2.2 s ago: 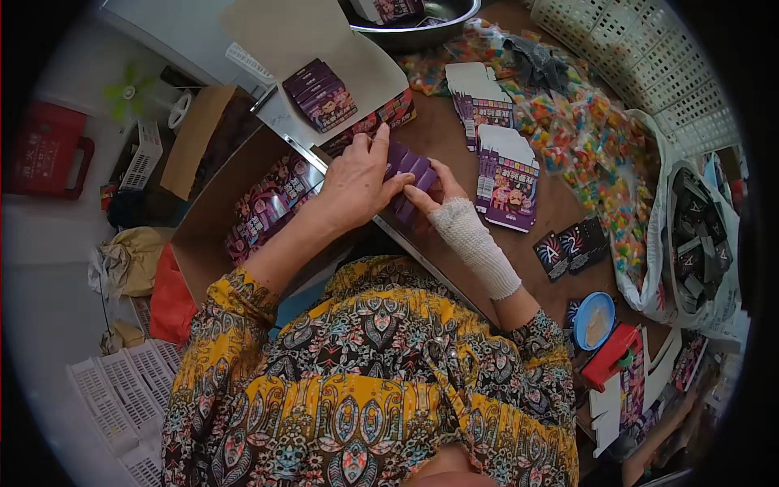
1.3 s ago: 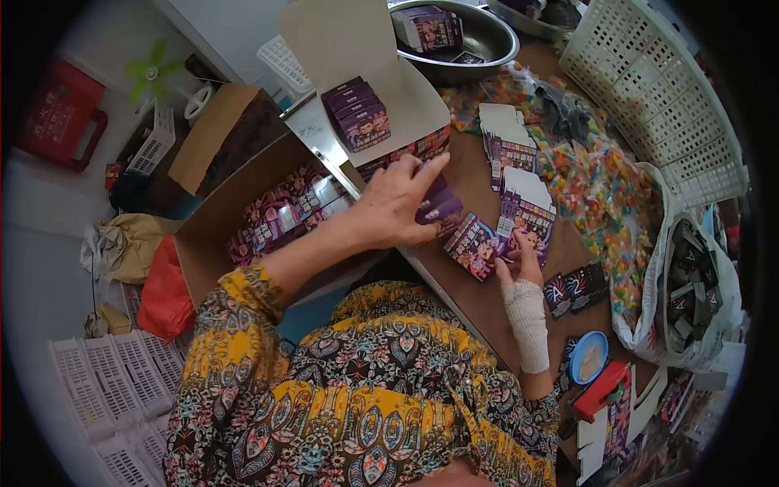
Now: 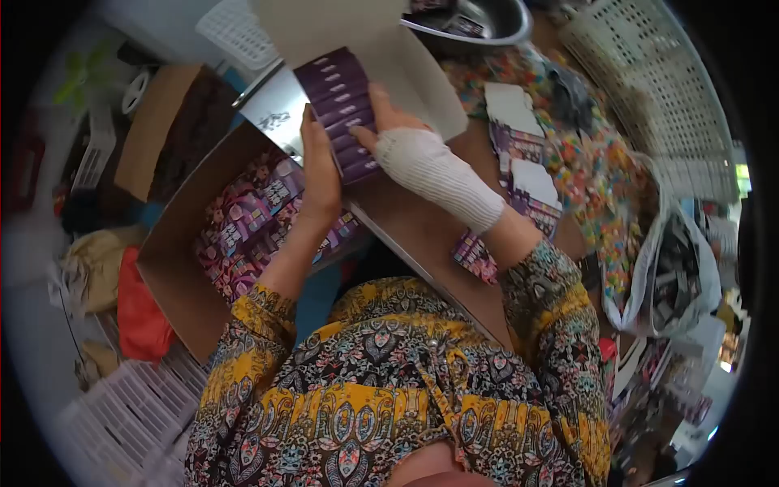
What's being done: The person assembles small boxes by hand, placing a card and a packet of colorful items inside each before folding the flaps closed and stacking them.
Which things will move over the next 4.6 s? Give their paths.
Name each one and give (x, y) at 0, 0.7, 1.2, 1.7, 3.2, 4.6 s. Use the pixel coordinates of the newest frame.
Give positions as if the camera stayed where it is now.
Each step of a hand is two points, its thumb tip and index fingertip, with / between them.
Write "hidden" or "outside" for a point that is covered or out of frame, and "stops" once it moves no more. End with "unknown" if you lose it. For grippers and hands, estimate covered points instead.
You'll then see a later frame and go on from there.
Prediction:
stack of small purple boxes: (351, 146) (366, 132) stops
small purple printed box: (476, 257) (459, 218) (437, 200) stops
small purple printed box: (537, 209) (537, 209) (519, 218) (517, 232) (495, 305) (488, 319)
left hand: (304, 116)/(303, 92) (451, 229)/(453, 181) (508, 277)/(527, 242) (523, 252)/(529, 211) (511, 300)/(521, 266) (493, 300)/(516, 291)
right hand: (354, 135)/(379, 95) (488, 246)/(498, 223) (541, 236)/(548, 233) (543, 256)/(547, 248) (535, 310)/(542, 294) (529, 317)/(526, 305)

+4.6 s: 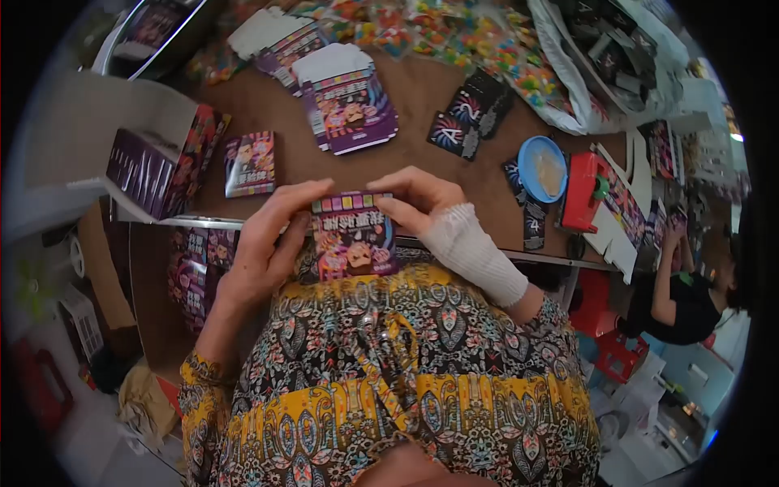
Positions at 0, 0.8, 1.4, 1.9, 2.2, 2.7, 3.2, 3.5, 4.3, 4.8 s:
small purple printed box: (353, 235) (406, 127) (417, 116) (417, 114) (418, 115) (421, 120) (328, 124) (312, 121) (370, 179) (382, 214)
black playing card: hidden hidden hidden hidden (463, 148) (464, 148) (411, 42) (391, 41) (383, 105) hidden
left hand: (309, 219)/(324, 191) (411, 159)/(424, 152) (417, 138)/(437, 141) (417, 136)/(437, 138) (418, 136)/(437, 138) (421, 143)/(436, 142) (329, 153)/(329, 131) (302, 142)/(307, 124) (357, 174)/(368, 135) (367, 196)/(381, 172)
right hand: (382, 203)/(374, 192) (518, 140)/(528, 124) (477, 139)/(484, 124) (481, 138)/(487, 120) (478, 137)/(487, 122) (459, 148)/(469, 141) (419, 47)/(429, 44) (399, 44)/(412, 39) (412, 118)/(406, 103) (404, 160)/(387, 152)

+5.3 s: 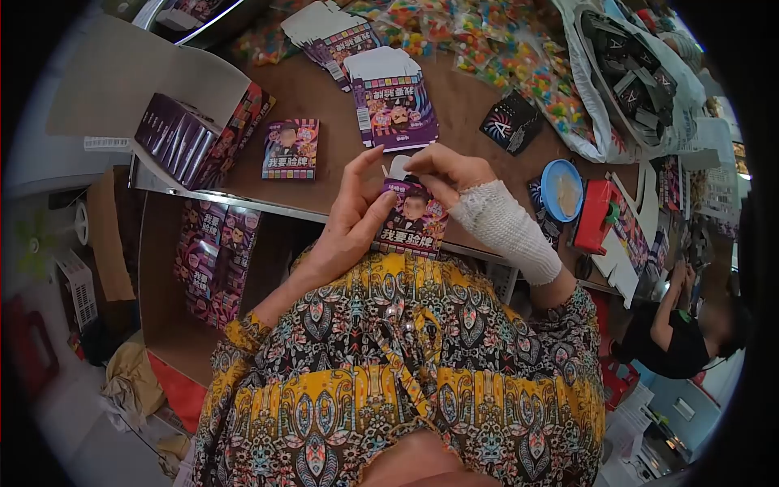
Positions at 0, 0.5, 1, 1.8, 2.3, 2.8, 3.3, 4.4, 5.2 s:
small purple printed box: (414, 218) (406, 220) (407, 222) (413, 227) (396, 215) (279, 148) stops
small purple printed box: (396, 107) (396, 107) (396, 107) (396, 107) (396, 107) (382, 111) (394, 161) (395, 220) (397, 221)
left hand: (392, 193)/(391, 157) (387, 202)/(394, 176) (388, 190)/(396, 193) (402, 194)/(399, 194) (377, 194)/(374, 179) (390, 189)/(388, 153) (386, 170)/(371, 133) (368, 185)/(372, 187) (380, 184)/(379, 187)
right hand: (427, 176)/(415, 160) (444, 193)/(446, 180) (437, 198)/(436, 193) (444, 199)/(440, 196) (429, 200)/(421, 177) (386, 87)/(380, 65) (383, 99)/(374, 76) (422, 197)/(420, 184) (428, 185)/(423, 178)

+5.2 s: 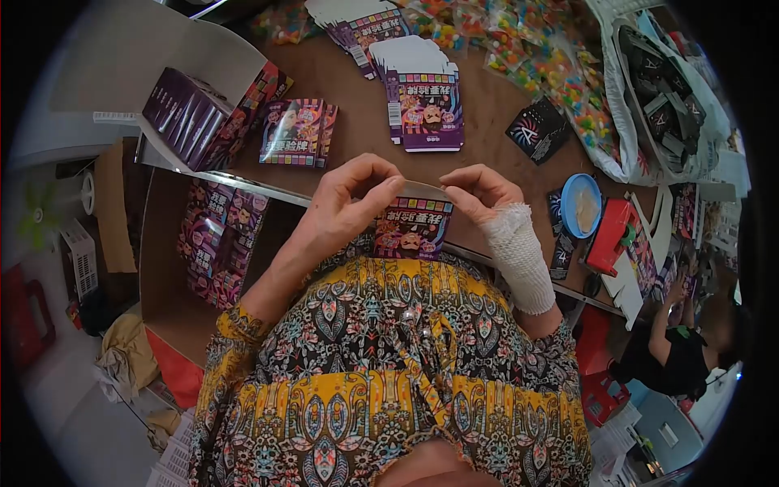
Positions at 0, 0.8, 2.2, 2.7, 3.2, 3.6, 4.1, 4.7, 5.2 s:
small purple printed box: (413, 224) (417, 227) (458, 142) (499, 123) (500, 121) (487, 121) (489, 124) (435, 114) (415, 96)
black playing card: hidden hidden hidden hidden hidden (520, 158) (522, 157) (548, 86) (533, 29)
left hand: (399, 184)/(397, 186) (406, 189)/(405, 190) (452, 167)/(465, 154) (497, 139)/(512, 150) (501, 132)/(516, 143) (491, 133)/(505, 139) (491, 135)/(505, 140) (433, 135)/(440, 128) (408, 107)/(403, 79)
right hand: (450, 190)/(445, 180) (453, 199)/(447, 192) (533, 154)/(541, 136) (586, 156)/(590, 164) (543, 168)/(550, 153) (537, 165)/(544, 147) (527, 160)/(538, 156) (552, 94)/(559, 89) (530, 33)/(536, 30)

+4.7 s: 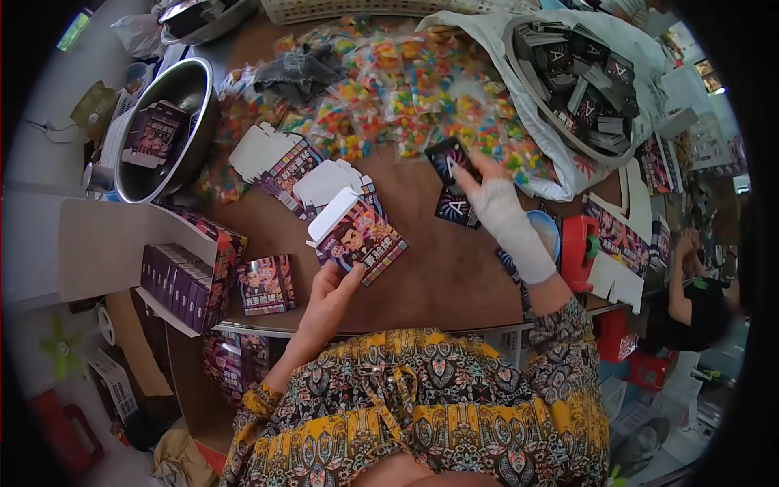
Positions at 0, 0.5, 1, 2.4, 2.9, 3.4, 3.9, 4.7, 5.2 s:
small purple printed box: (360, 240) (341, 235) (348, 255) (384, 311) (382, 277) (389, 308) (385, 313) (379, 317) (376, 324)
black playing card: (452, 162) (423, 102) (440, 129) (403, 297) (411, 251) hidden hidden hidden hidden
clear packet of colorful candy: hidden (451, 92) (463, 115) hidden hidden hidden hidden hidden hidden
left hand: (359, 267)/(367, 253) (329, 257)/(321, 226) (332, 267)/(333, 250) (364, 316)/(373, 275) (364, 286)/(370, 250) (376, 314)/(367, 267) (364, 324)/(355, 282) (344, 302)/(349, 297) (344, 303)/(347, 298)
right hand: (457, 169)/(466, 155) (421, 108)/(428, 96) (438, 129)/(444, 126) (404, 300)/(379, 277) (402, 246)/(394, 230) (389, 284)/(387, 269) (399, 289)/(395, 274) (390, 300)/(389, 283) (388, 299)/(385, 290)

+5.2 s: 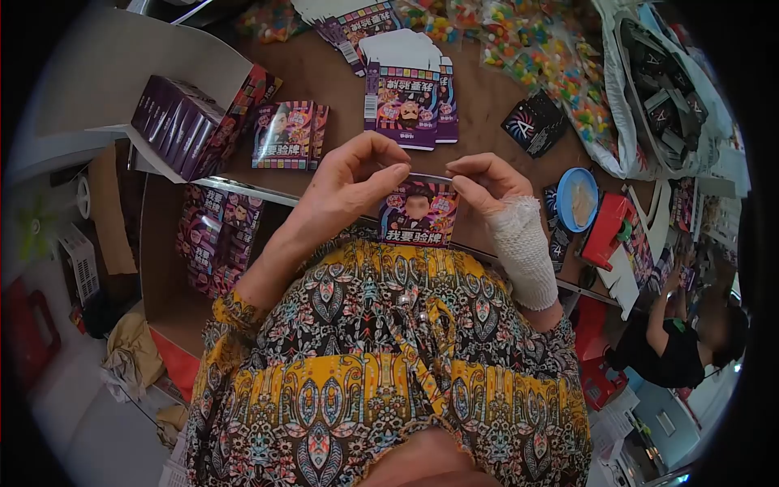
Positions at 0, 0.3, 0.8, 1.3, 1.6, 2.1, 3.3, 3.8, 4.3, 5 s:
small purple printed box: (417, 212) (420, 213) (399, 192) (269, 128) stops
small purple printed box: (403, 105) (403, 105) (403, 105) (398, 103) (408, 117) (398, 210) (406, 214) (417, 227) (410, 227) (508, 201)
left hand: (402, 168)/(403, 165) (403, 170)/(402, 174) (357, 170)/(356, 148) (330, 166)/(327, 136) (400, 191)/(398, 158) (400, 185)/(407, 170) (375, 183)/(379, 174) (401, 195)/(399, 185) (394, 191)/(399, 185) (492, 197)/(496, 178)
right hand: (457, 179)/(452, 170) (461, 186)/(453, 175) (426, 170)/(423, 156) (402, 85)/(399, 62) (412, 80)/(408, 54) (388, 123)/(383, 84) (438, 190)/(438, 166) (457, 199)/(454, 191) (453, 207)/(447, 190) (531, 162)/(540, 141)

